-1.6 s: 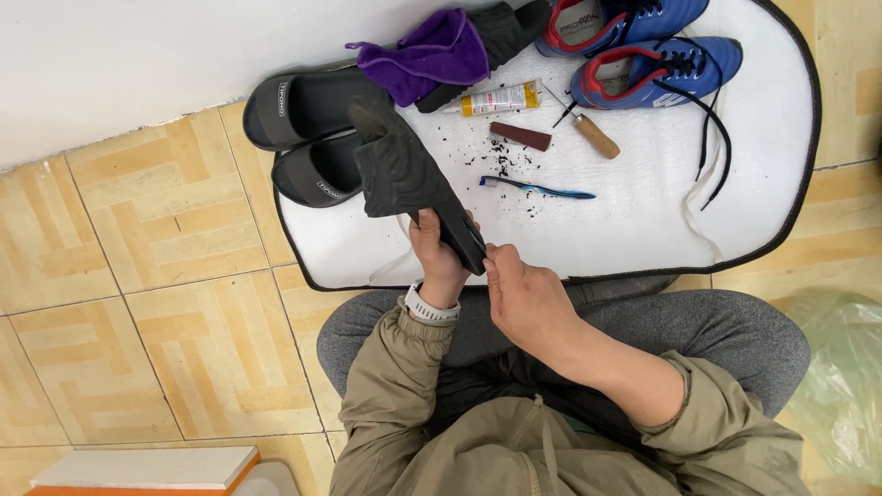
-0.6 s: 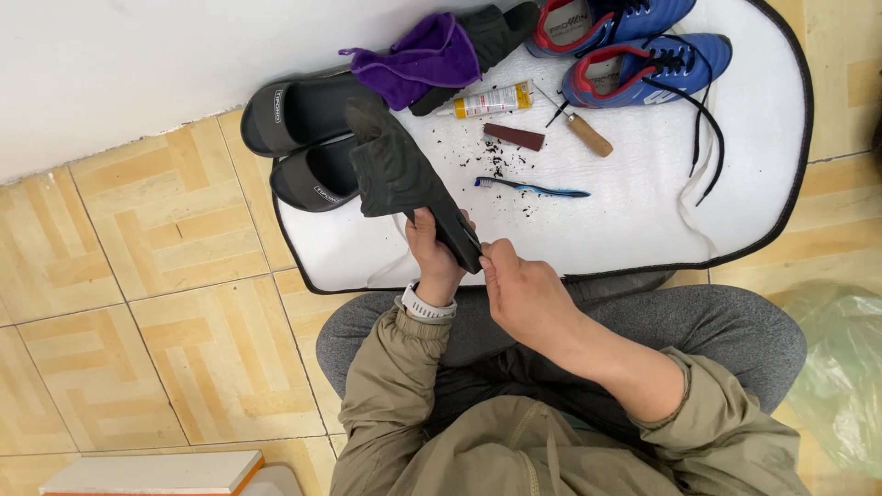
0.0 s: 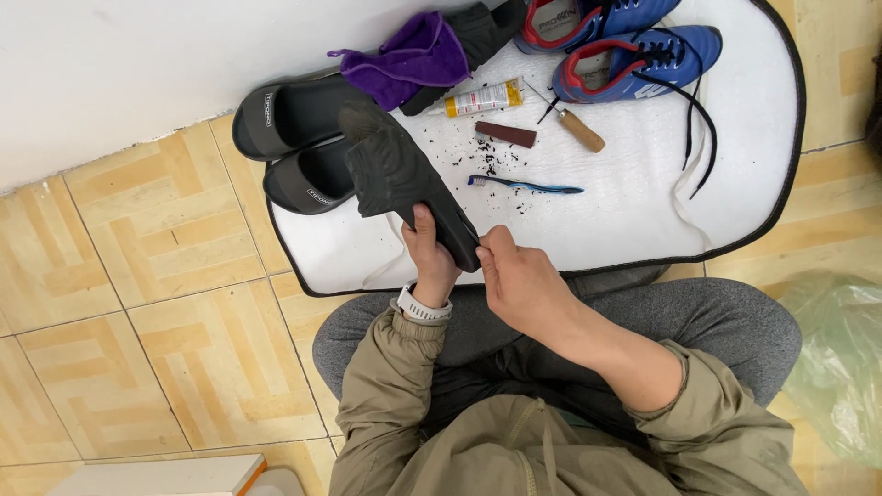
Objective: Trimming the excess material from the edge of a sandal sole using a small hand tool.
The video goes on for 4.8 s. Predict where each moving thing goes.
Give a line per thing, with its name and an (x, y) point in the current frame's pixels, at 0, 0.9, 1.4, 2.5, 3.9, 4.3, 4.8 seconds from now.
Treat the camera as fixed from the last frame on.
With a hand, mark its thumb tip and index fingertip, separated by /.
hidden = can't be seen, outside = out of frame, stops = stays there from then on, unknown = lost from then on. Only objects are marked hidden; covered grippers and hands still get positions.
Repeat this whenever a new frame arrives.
black slide sandal with wavy-patterned strap: (407, 180) (391, 189) (398, 186) (370, 178) (377, 194) (368, 189) (437, 159)
trimming tool with pale wooden handle and dark blade: (481, 245) (467, 258) (471, 255) (466, 262) (474, 308) (465, 280) (511, 213)
left hand: (408, 207)/(432, 218) (388, 206)/(425, 219) (399, 206)/(425, 220) (370, 197)/(404, 209) (378, 210)/(411, 202) (370, 205)/(404, 199) (463, 193)/(445, 197)
right hand: (482, 245)/(485, 250) (469, 268)/(472, 275) (470, 261)/(475, 262) (462, 276)/(466, 257) (475, 277)/(454, 291) (464, 290)/(464, 272) (478, 226)/(508, 204)

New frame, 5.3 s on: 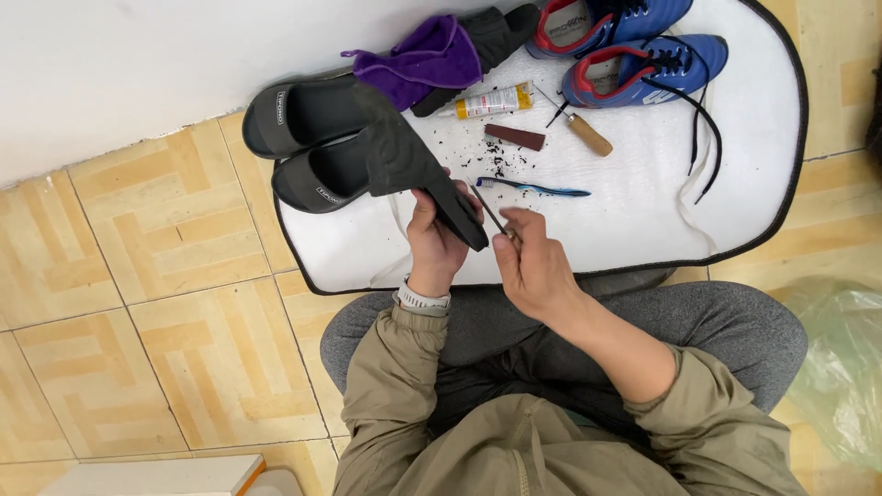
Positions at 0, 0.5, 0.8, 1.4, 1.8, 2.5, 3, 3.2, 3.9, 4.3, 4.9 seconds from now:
black slide sandal with wavy-patterned strap: (418, 165) (389, 170) (398, 171) (398, 175) (400, 179) (354, 178) (376, 176) (389, 174) (391, 174) (391, 174) (400, 177)
trimming tool with pale wooden handle and dark blade: (506, 231) (478, 258) (479, 256) (477, 250) (480, 250) (466, 264) (469, 261) (467, 249) (472, 258) (471, 249) (475, 250)
left hand: (410, 186)/(444, 171) (380, 190)/(414, 171) (392, 192)/(426, 188) (400, 193)/(432, 208) (397, 198)/(419, 207) (348, 198)/(383, 194) (371, 195)/(411, 203) (384, 198)/(419, 208) (384, 195)/(424, 212) (389, 196)/(417, 213) (399, 200)/(425, 214)
right hand: (501, 235)/(502, 209) (475, 271)/(480, 259) (474, 269)/(479, 260) (478, 258)/(480, 257) (478, 261)/(484, 250) (467, 277)/(470, 262) (467, 273)/(472, 262) (466, 258)/(470, 250) (471, 269)/(478, 265) (470, 258)/(475, 254) (472, 257)/(476, 254)

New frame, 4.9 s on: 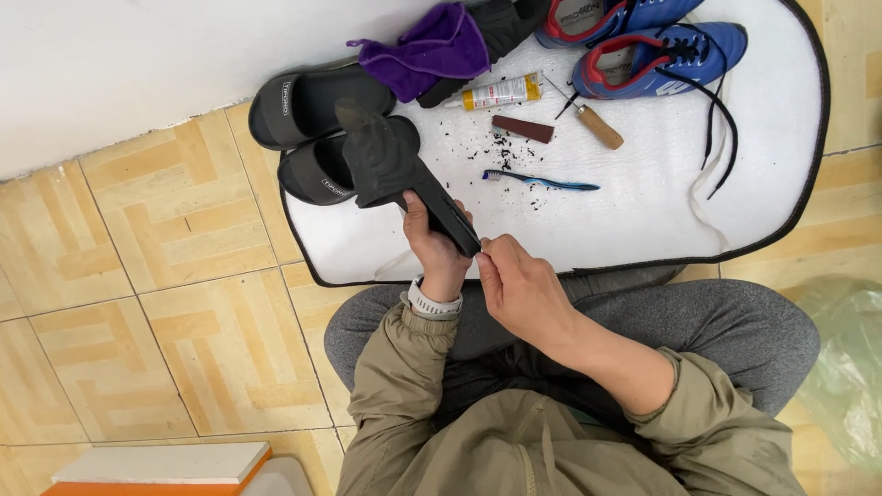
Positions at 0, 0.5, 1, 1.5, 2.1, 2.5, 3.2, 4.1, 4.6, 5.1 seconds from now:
black slide sandal with wavy-patterned strap: (405, 172) (404, 171) (401, 171) (407, 167) (411, 165) (419, 167) (422, 154) (424, 157) (440, 160) (444, 160)
trimming tool with pale wooden handle and dark blade: (480, 247) (478, 243) (480, 243) (483, 243) (485, 242) (488, 240) (492, 250) (494, 256) (498, 245) (500, 240)
left hand: (404, 195)/(430, 210) (401, 191)/(427, 208) (397, 189)/(422, 204) (401, 184)/(427, 198) (408, 184)/(431, 201) (415, 184)/(441, 202) (417, 177)/(441, 195) (418, 176)/(445, 190) (433, 181)/(459, 198) (439, 180)/(468, 183)
right hand: (476, 254)/(481, 250) (475, 251)/(480, 248) (476, 251)/(483, 250) (479, 252)/(485, 250) (484, 251)/(491, 250) (485, 246)/(491, 244) (489, 262)/(497, 256) (489, 269)/(499, 258) (494, 255)/(503, 247) (500, 249)/(506, 240)

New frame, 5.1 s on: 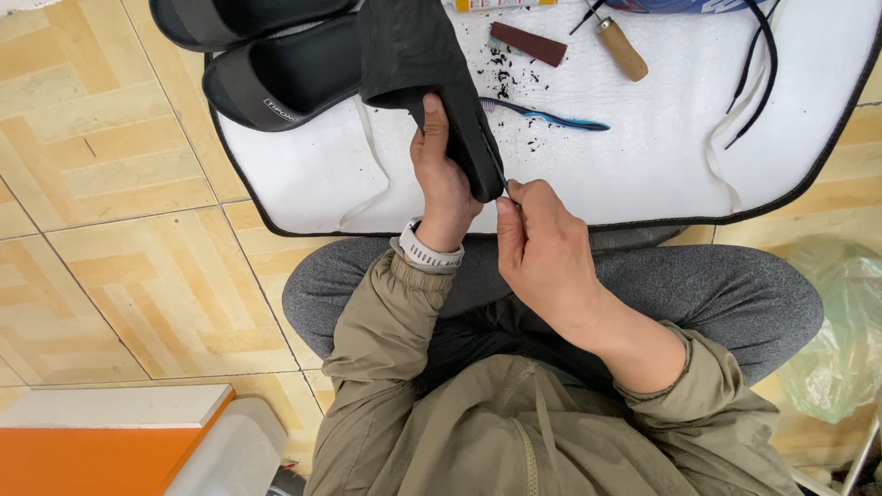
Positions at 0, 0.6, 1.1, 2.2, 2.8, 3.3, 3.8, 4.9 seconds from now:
black slide sandal with wavy-patterned strap: (433, 76) (430, 55) (439, 53) (440, 66) (436, 66) (415, 63) (440, 72) (374, 53)
trimming tool with pale wooden handle and dark blade: (507, 192) (512, 214) (513, 200) (522, 200) (519, 212) (514, 219) (517, 196) (603, 82)
left hand: (426, 105)/(462, 110) (424, 85)/(460, 85) (436, 86)/(460, 107) (435, 96)/(463, 119) (428, 97)/(453, 119) (409, 91)/(439, 114) (433, 96)/(458, 119) (372, 91)/(422, 91)
right hand: (506, 203)/(514, 192) (514, 228)/(521, 214) (509, 208)/(518, 197) (513, 211)/(523, 201) (513, 221)/(520, 210) (506, 227)/(513, 218) (510, 199)/(512, 193) (609, 79)/(636, 65)

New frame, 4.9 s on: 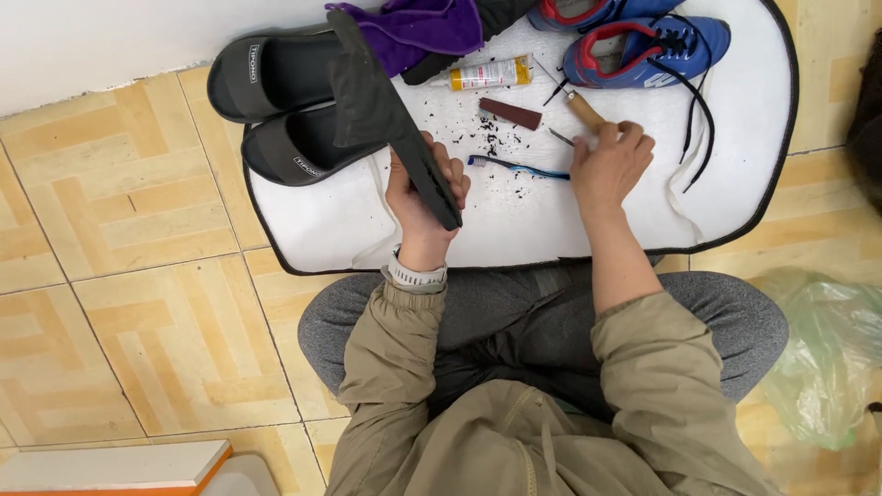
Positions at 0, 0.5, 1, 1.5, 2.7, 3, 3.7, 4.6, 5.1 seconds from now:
black slide sandal with wavy-patterned strap: (390, 117) (398, 125) (403, 130) (402, 133) (411, 137) (410, 136) (421, 139) (420, 140) (433, 136)
trimming tool with pale wooden handle and dark blade: (572, 143) (599, 164) stops
awl with brown wooden handle and silver needle: (577, 103) (576, 128) (502, 264) (477, 241) (484, 232) (484, 226) (500, 230) (496, 244) (493, 243)
left hand: (386, 144)/(426, 145) (393, 148)/(433, 150) (397, 154)/(438, 166) (395, 157)/(437, 163) (409, 160)/(446, 180) (403, 159)/(445, 179) (416, 161)/(457, 169) (414, 162)/(453, 166) (429, 155)/(461, 161)
right hand: (577, 142)/(598, 131) (581, 152)/(585, 142) (514, 260)/(478, 257) (498, 260)/(466, 214) (497, 274)/(480, 220) (501, 267)/(484, 218) (503, 259)/(487, 211) (499, 251)/(499, 243) (498, 247)/(498, 240)

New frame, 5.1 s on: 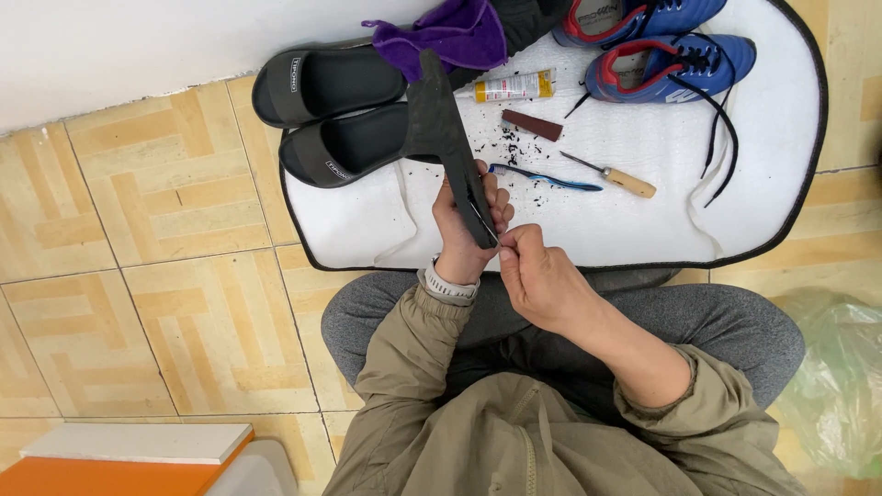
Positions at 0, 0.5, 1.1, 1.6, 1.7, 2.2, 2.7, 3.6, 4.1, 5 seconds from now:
black slide sandal with wavy-patterned strap: (449, 146) (431, 148) (414, 149) (410, 153) (411, 154) (422, 147) (423, 149) (431, 147) (441, 153) (430, 155)
awl with brown wooden handle and silver needle: (499, 245) (505, 238) (497, 224) (488, 223) (490, 223) (488, 218) (494, 218) (494, 216) (493, 205) (495, 218)
left hand: (446, 164)/(476, 169) (427, 165)/(460, 179) (414, 169)/(449, 183) (416, 175)/(448, 189) (417, 176)/(450, 190) (423, 172)/(457, 180) (426, 177)/(460, 179) (429, 171)/(464, 178) (437, 172)/(468, 191) (430, 176)/(467, 186)
right hand: (507, 250)/(507, 243) (515, 246)/(514, 235) (523, 260)/(498, 212) (515, 255)/(487, 207) (514, 253)/(487, 208) (517, 250)/(487, 211) (517, 242)/(491, 200) (525, 252)/(495, 208) (519, 240)/(491, 197) (527, 258)/(494, 214)

